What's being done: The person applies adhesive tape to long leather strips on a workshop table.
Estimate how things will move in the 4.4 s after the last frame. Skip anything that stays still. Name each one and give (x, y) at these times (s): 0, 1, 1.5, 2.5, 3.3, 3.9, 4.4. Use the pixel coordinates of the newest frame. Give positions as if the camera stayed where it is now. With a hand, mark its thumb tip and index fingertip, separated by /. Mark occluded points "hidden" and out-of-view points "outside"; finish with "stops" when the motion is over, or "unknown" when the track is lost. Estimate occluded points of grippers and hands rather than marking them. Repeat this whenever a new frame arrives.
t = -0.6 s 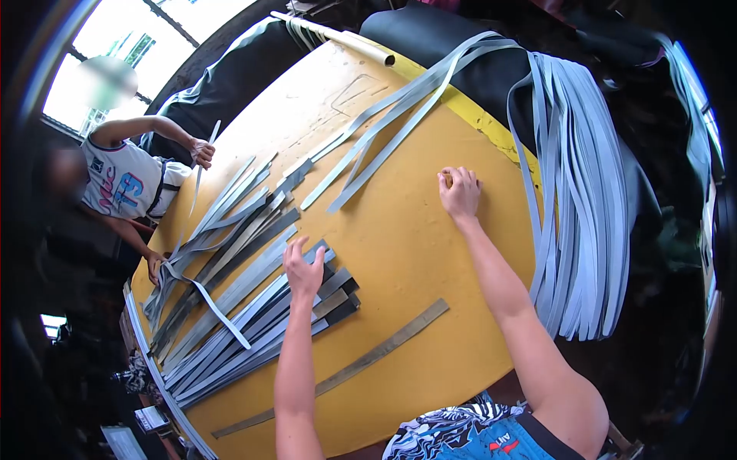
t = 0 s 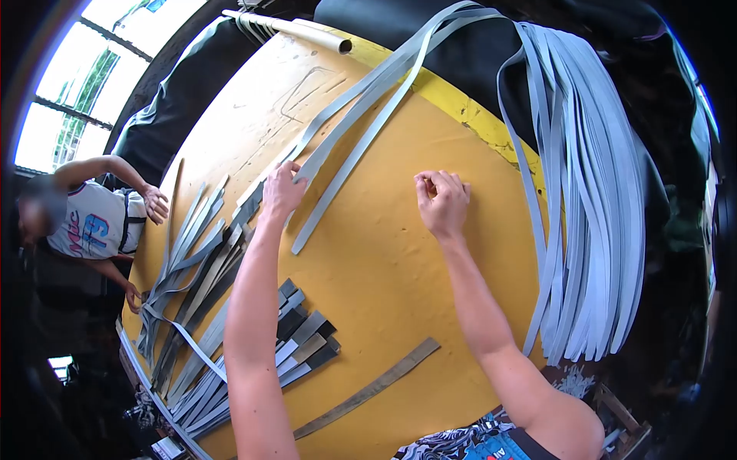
bunch of long grey leather strips: (374, 101) (373, 106) (360, 121) (378, 139) (376, 154) (365, 167) (424, 355)
long grey leather strip: (332, 109) (332, 109) (332, 109) (332, 109) (332, 115) (318, 131) (393, 246)
left hand: (306, 179)/(297, 169) (309, 199)/(300, 204) (293, 217)/(294, 228) (299, 284)/(294, 267) (278, 181)/(268, 167) (250, 202)/(249, 195) (327, 395)/(329, 382)
right hand: (419, 180)/(420, 183) (419, 182)/(420, 183) (316, 217)/(315, 213) (302, 259)/(297, 250) (337, 267)/(333, 272) (333, 290)/(324, 287) (344, 425)/(333, 418)

